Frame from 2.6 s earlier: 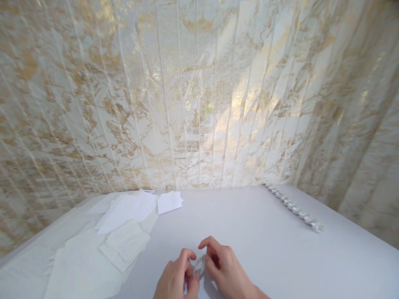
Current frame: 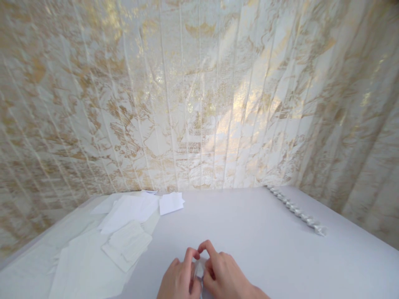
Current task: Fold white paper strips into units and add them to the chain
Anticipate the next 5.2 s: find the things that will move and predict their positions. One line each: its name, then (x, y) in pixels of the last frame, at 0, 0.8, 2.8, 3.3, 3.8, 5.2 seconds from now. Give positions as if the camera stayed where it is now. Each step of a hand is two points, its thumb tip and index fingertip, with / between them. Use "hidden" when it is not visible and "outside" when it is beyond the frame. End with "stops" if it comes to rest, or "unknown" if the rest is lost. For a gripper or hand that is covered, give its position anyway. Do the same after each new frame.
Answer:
folded white paper unit: (199, 270) (198, 278) hidden (329, 233) stops
small white paper sheet: (131, 239) (131, 239) (131, 239) (131, 239) (131, 239) (134, 247)
left hand: (187, 279)/(198, 263) (181, 254)/(190, 254) unknown
right hand: (211, 274)/(197, 256) (203, 269)/(200, 271) (339, 240)/(336, 245) (330, 234)/(326, 237) (320, 227)/(313, 220) (205, 269)/(195, 275)

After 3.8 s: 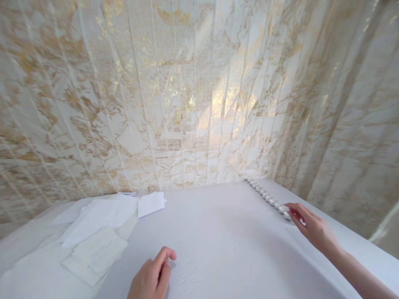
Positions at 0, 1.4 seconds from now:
small white paper sheet: (102, 249) (103, 258)
left hand: (164, 260)/(173, 264) (102, 258)/(104, 262)
right hand: (287, 213)/(283, 208) (184, 268)/(172, 276)

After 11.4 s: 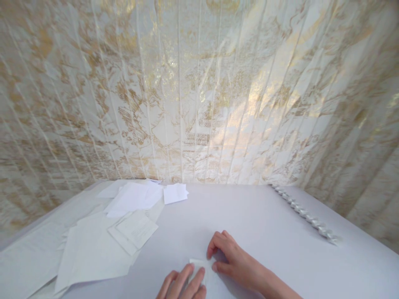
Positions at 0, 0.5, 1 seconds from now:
small white paper sheet: (199, 270) (204, 284) (203, 286)
right hand: (221, 267)/(212, 261) (213, 279)/(203, 278) (212, 288)/(204, 287)

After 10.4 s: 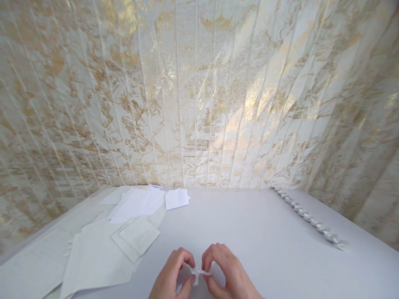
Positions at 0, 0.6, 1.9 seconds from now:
right hand: (211, 278)/(206, 276) (210, 278)/(209, 279) (223, 271)/(217, 291)

